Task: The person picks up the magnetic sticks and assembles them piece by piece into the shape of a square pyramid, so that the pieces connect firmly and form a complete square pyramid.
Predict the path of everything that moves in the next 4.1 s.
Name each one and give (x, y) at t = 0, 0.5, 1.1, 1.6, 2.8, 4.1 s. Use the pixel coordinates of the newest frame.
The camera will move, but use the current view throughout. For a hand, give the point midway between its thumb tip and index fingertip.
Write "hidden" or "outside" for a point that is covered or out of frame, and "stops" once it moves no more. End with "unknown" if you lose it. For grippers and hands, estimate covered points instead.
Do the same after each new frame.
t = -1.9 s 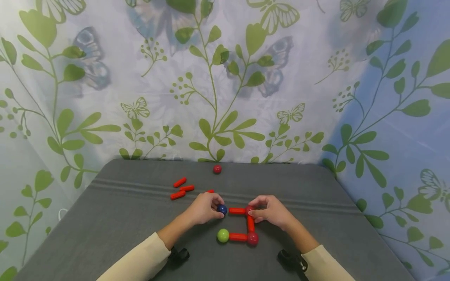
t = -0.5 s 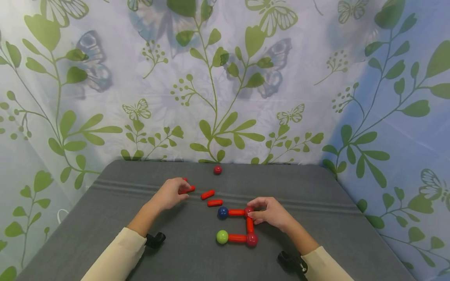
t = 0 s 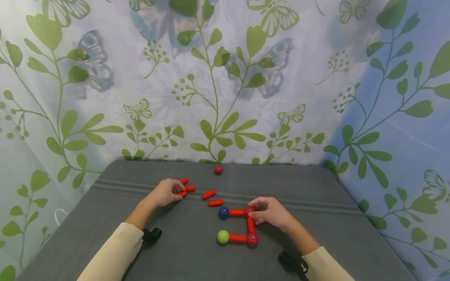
red magnetic stick: (181, 194) (183, 197) (202, 207) (210, 215) (222, 222) (223, 222)
left hand: (186, 196) (188, 198) (207, 207) (215, 212) (226, 221) (203, 202)

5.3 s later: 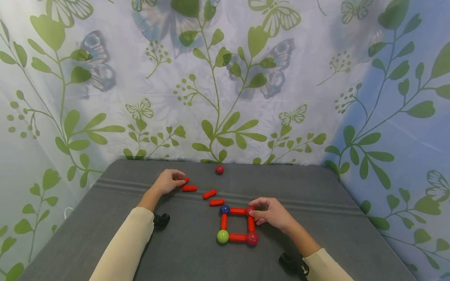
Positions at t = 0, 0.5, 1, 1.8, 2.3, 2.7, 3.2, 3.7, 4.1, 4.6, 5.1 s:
red magnetic stick: (224, 222) (224, 222) (224, 222) (224, 222) (228, 223) (228, 220) (228, 220) (228, 220) (228, 220) (227, 219) (230, 232)
red magnetic stick: (184, 181) (184, 181) (182, 181) (188, 182) (206, 198) (219, 211) (228, 222) (228, 225) (227, 226) (229, 228) (241, 236)
blue magnetic ball: (224, 210) (224, 210) (224, 210) (224, 210) (228, 210) (229, 209) (229, 209) (229, 209) (229, 209) (227, 210) (220, 221)
left hand: (187, 180) (188, 182) (186, 182) (192, 183) (211, 198) (224, 211) (233, 223) (233, 226) (227, 217) (232, 213) (225, 225)
right hand: (252, 211) (252, 211) (252, 211) (252, 211) (255, 212) (257, 213) (255, 211) (255, 210) (254, 211) (257, 238) (259, 223)

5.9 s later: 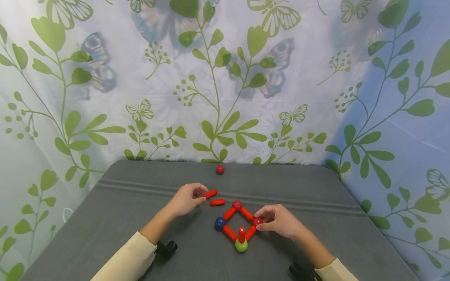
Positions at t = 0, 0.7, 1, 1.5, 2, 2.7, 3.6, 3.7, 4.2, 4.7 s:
red magnetic stick: (190, 189) (190, 189) (192, 188) (192, 187) (192, 187) (195, 193) (208, 206) (210, 207) (220, 212) (222, 213)
left hand: (210, 198) (197, 185) (197, 188) (196, 189) (197, 189) (200, 192) (213, 205) (215, 206) (224, 212) (225, 214)

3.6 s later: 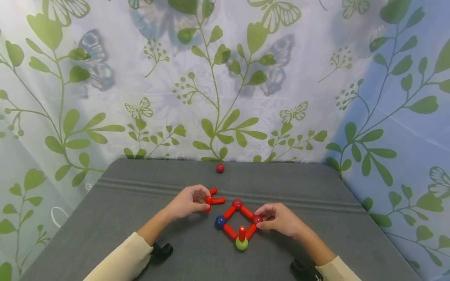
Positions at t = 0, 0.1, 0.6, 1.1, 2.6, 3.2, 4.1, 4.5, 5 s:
red magnetic stick: (230, 231) (230, 231) (230, 231) (230, 231) (248, 232) stops
red magnetic stick: (242, 233) (242, 233) (242, 233) (242, 233) (257, 216) stops
red magnetic stick: (208, 205) (210, 205) (220, 211) (221, 212) (237, 233) stops
blue magnetic ball: (219, 222) (219, 222) (219, 222) (219, 222) (236, 243) stops
left hand: (213, 204) (215, 205) (224, 211) (225, 213) (234, 244) (227, 225) (213, 190) (213, 190) (216, 193)

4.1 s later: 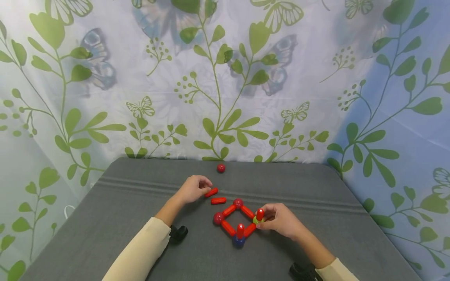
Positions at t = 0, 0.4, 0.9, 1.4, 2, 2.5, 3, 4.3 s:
red magnetic stick: (212, 192) (212, 192) (213, 192) (212, 192) (210, 191) (211, 191) (216, 199) (220, 212)
left hand: (214, 189) (214, 190) (217, 193) (216, 193) (213, 192) (215, 191) (220, 200) (224, 217)

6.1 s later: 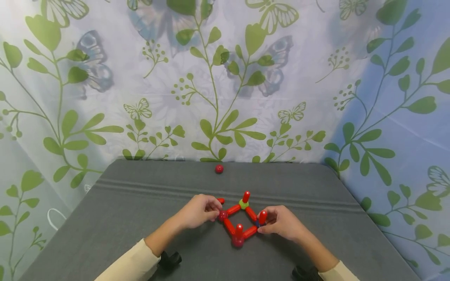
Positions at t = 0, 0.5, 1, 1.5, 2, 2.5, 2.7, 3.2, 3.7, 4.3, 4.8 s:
red magnetic stick: (251, 214) (247, 211) (245, 210) (245, 210) (245, 210) (245, 210) (245, 210) (242, 209) (239, 207) stops
red magnetic stick: (246, 197) (240, 195) (238, 194) (238, 194) (238, 194) (238, 194) (238, 194) (235, 193) (232, 191) stops
red magnetic stick: (262, 218) (259, 212) (257, 211) (257, 211) (257, 211) (257, 211) (257, 211) (255, 209) (251, 207) stops
red magnetic stick: (239, 232) (241, 231) (240, 229) (240, 229) (240, 229) (240, 229) (240, 229) (237, 227) (233, 225) stops
red magnetic stick: (221, 201) (221, 201) (218, 201) (218, 201) (217, 200) (216, 200) (215, 199) (212, 200) (212, 203) (214, 206) (213, 206)
blue magnetic ball: (259, 224) (256, 220) (255, 218) (255, 218) (255, 218) (255, 218) (255, 218) (252, 216) (248, 214) stops
magnetic stick-and-ball frame: (241, 221) (238, 220) (237, 220) (237, 220) (237, 219) (236, 219) (237, 219) (234, 218) (231, 216) stops
left hand: (223, 214) (218, 199) (220, 201) (222, 203) (222, 203) (221, 202) (220, 202) (218, 202) (217, 204) (218, 207) (217, 208)
right hand: (262, 227) (260, 222) (259, 221) (259, 220) (259, 221) (259, 221) (259, 221) (256, 219) (253, 218) stops

